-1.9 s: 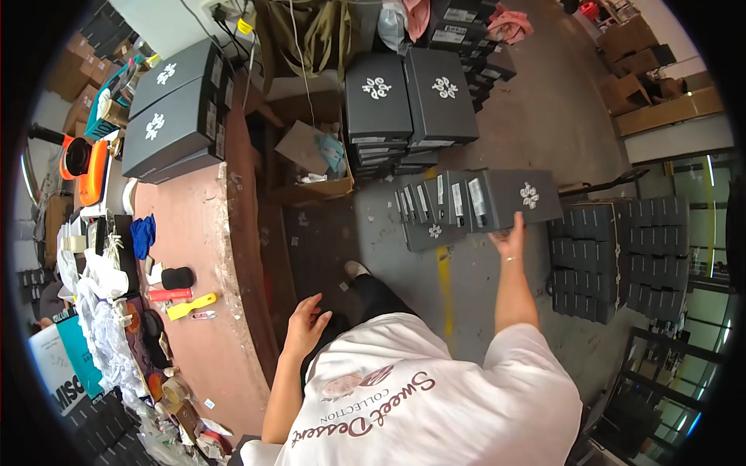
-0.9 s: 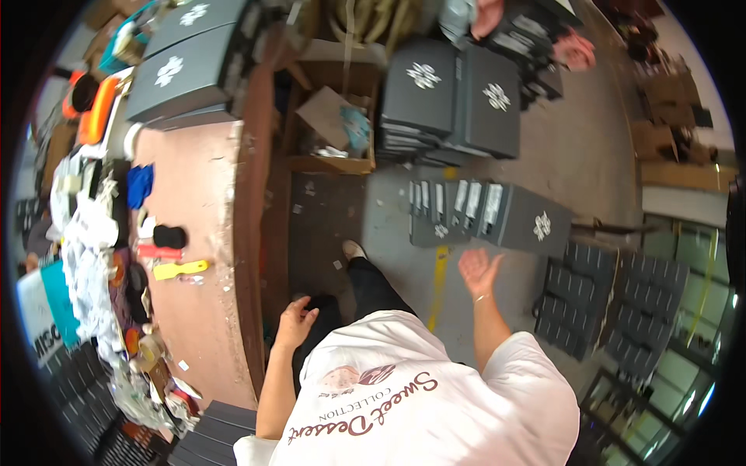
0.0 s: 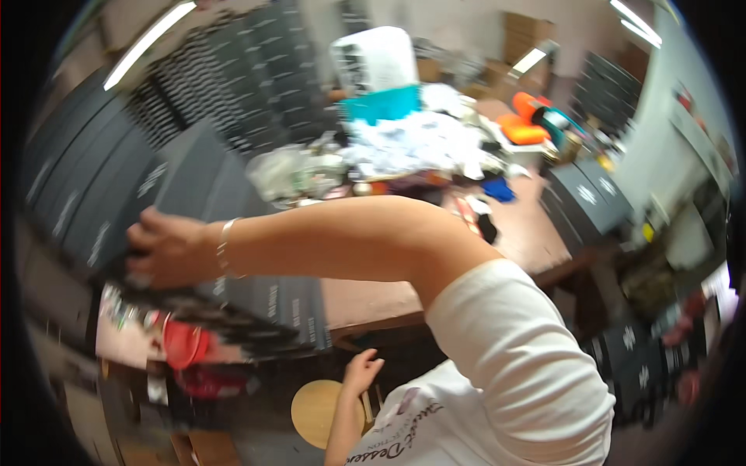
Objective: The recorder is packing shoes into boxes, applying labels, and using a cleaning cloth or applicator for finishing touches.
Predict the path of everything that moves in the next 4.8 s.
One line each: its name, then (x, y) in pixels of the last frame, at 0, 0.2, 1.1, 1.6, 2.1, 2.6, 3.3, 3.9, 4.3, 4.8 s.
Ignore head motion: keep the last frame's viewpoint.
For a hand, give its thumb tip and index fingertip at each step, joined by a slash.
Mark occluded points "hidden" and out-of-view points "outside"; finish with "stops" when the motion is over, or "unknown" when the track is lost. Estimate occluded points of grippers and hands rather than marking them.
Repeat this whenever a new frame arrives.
dark gray shoebox base: (192, 192) (222, 239) (406, 235) stops
dark gray shoebox lid: (152, 186) (188, 175) (396, 247) (356, 268) (356, 268) (356, 268) (353, 272) (384, 266) (380, 263) (393, 267)
black pointed shoe with bow: hidden hidden (420, 234) (410, 239) (400, 264) (357, 284) (407, 233) stops
strip of tape with black paper: hidden hidden hidden (338, 246) (338, 246) (338, 246) (336, 229) (384, 247) hidden hidden
left hand: (380, 362)/(372, 350) (346, 318)/(339, 299) (384, 292)/(375, 291) (425, 289)/(422, 283) (410, 284)/(408, 270) (359, 298)/(357, 296) (374, 280)/(368, 285) (375, 318)/(381, 309) (401, 285)/(397, 285) (388, 270)/(391, 273)
right hand: (167, 271)/(158, 267) (266, 238)/(254, 235) (419, 267)/(420, 262) (421, 248)/(417, 237) (413, 265)/(403, 262) (400, 268)/(397, 262) (409, 253)/(410, 234) (400, 258)/(381, 228) (408, 263)/(397, 255) (405, 260)/(402, 250)

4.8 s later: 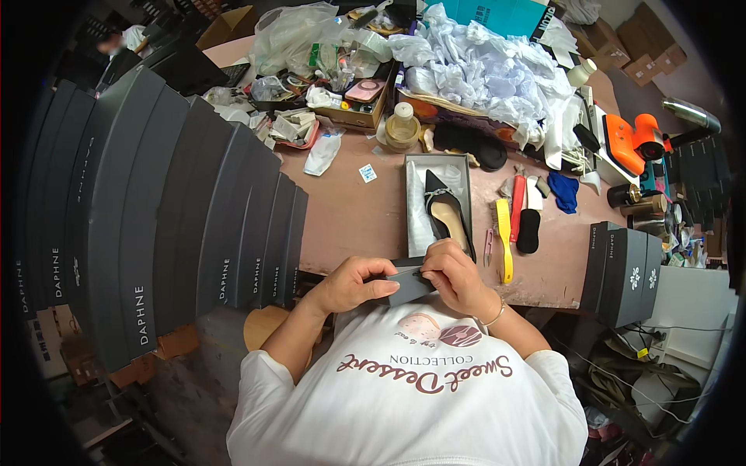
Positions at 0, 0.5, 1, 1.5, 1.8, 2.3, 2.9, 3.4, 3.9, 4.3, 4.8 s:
dark gray shoebox lid: (402, 283) (401, 278) (410, 276) (404, 281) (408, 286) (410, 284) (411, 281) (416, 286) (416, 282) stops
right hand: (423, 277)/(426, 268) (423, 271)/(416, 260) (429, 269)/(426, 252) (428, 280)/(422, 266) (430, 282)/(425, 271) (427, 286)/(430, 269) (434, 276)/(426, 264) (431, 274)/(433, 271) (435, 285)/(437, 270) (430, 266)/(434, 262) (441, 260)/(449, 258)

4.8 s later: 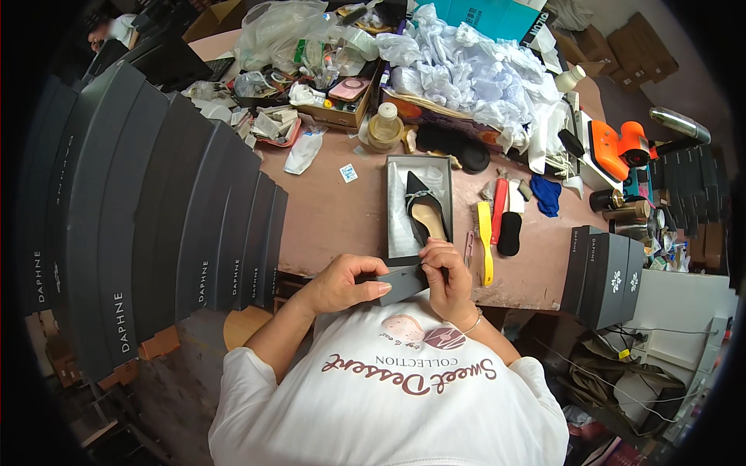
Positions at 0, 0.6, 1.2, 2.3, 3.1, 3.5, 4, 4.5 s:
dark gray shoebox lid: (400, 283) (406, 279) (400, 279) (409, 278) (403, 273) (408, 270) (410, 272) (404, 273)
strip of tape with black paper: hidden (436, 256) hidden (436, 250) (439, 249) (455, 244) (434, 240) (424, 235)
left hand: (385, 290)/(383, 289) (385, 289)/(385, 290) (387, 287)/(386, 288) (388, 290)/(386, 292) (386, 286)/(388, 284) (387, 284)/(387, 284) (381, 286)/(381, 287) (369, 286)/(370, 287)
right hand: (422, 265)/(430, 263) (426, 277)/(442, 230) (422, 265)/(424, 259) (431, 269)/(468, 220) (431, 253)/(435, 248) (445, 241)/(446, 240) (486, 236)/(480, 200) (438, 247)/(435, 246)

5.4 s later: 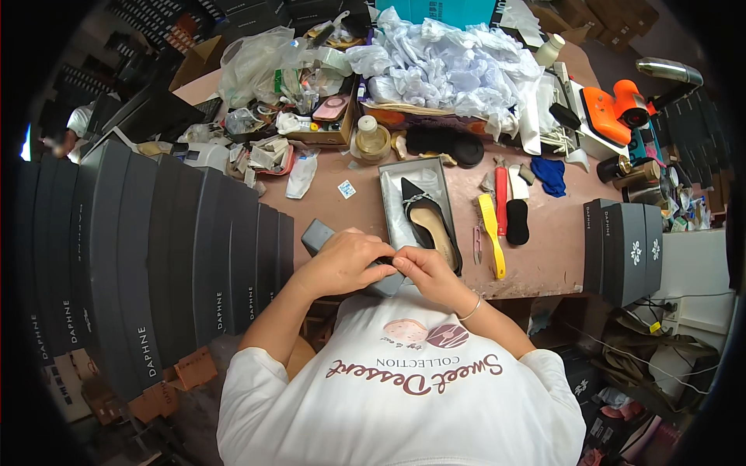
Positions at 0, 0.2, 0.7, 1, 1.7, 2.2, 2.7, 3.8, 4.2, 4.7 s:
dark gray shoebox lid: (350, 256) (347, 258) (342, 262) (341, 264) (364, 268) (377, 271) (384, 272) (375, 249) (361, 252) (352, 264)
strip of tape with black paper: hidden hidden hidden hidden (379, 238) (393, 238) (404, 221) (521, 307) hidden hidden
left hand: (394, 274)/(393, 258) (387, 272)/(388, 258) (386, 265)/(379, 259) (380, 254)/(374, 251) (359, 221)/(347, 204) (378, 220)/(367, 218) (389, 218)/(381, 216) (362, 195)/(357, 195) (326, 201)/(320, 203) (310, 221)/(302, 220)
right hand: (399, 264)/(397, 268) (400, 273)/(390, 270) (387, 286)/(384, 281) (385, 287)/(387, 284) (392, 272)/(408, 272) (409, 276)/(422, 273) (416, 243)/(424, 252) (531, 299)/(514, 300) (564, 322)/(557, 327) (553, 324)/(549, 322)

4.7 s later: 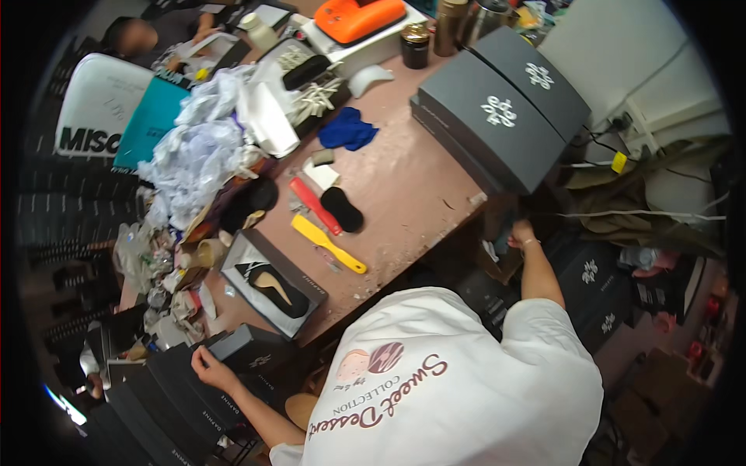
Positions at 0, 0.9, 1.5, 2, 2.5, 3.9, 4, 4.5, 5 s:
dark gray shoebox lid: (247, 348) (243, 353) (249, 352) (216, 345) (211, 335) (218, 333) (217, 335) (221, 336) (228, 331)
yellow brush: (328, 243) (328, 243) (328, 243) (324, 245) (284, 308) stops
red brush: (316, 206) (316, 206) (316, 206) (316, 206) (325, 202) (288, 223) stops
clear plastic bottle with white cap: (206, 254) (206, 254) (206, 254) (206, 254) (206, 254) (202, 259) (199, 259) (211, 220) (195, 266)
small white cleaning wad: hidden hidden hidden hidden hidden hidden hidden (236, 216) (223, 296)
left hand: (200, 348)/(199, 348) (196, 352)/(195, 351) (207, 346)/(205, 347) (191, 366)/(201, 372) (216, 360)/(216, 350) (225, 364)/(220, 351) (225, 363)/(220, 351) (234, 368)/(224, 348) (249, 366)/(236, 341)
right hand: (513, 224)/(508, 225) (515, 220)/(519, 220) (480, 249)/(483, 253) (319, 224)/(323, 206) (317, 196)/(317, 194) (205, 254)/(190, 246) (202, 246)/(188, 236) (223, 204)/(226, 192) (191, 251)/(187, 247)

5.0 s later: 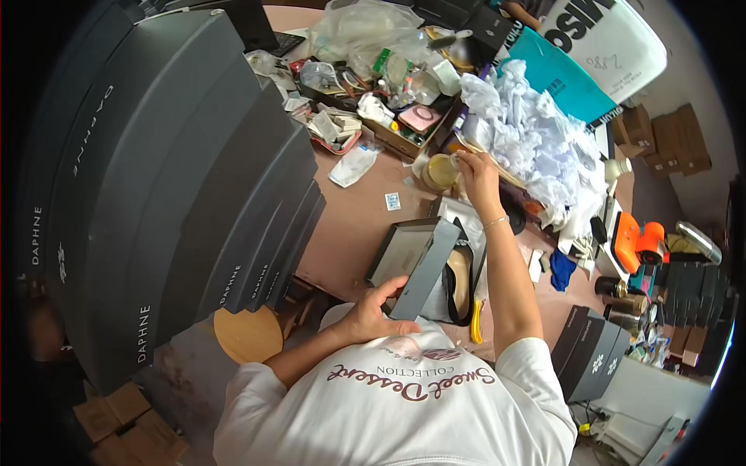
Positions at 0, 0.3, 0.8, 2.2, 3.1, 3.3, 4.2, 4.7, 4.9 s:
dark gray shoebox lid: (416, 266) (420, 268) (423, 276) (424, 275) (422, 281) (413, 276) stops
small white cleaning wad: (473, 256) (440, 302) hidden hidden (452, 236) (440, 226) (440, 233) stops
left hand: (417, 329)/(414, 285) (425, 331)/(423, 305) (427, 333)/(428, 312) (422, 335)/(423, 312) (411, 324)/(412, 308) (395, 310)/(401, 304) (394, 301)/(399, 294) (397, 296)/(400, 294) (395, 293)/(399, 288)
right hand: (461, 164)/(462, 155) (447, 301)/(446, 290) (444, 298)/(443, 293) (464, 263)/(463, 259) (459, 240)/(461, 234) (441, 236)/(446, 227) stops

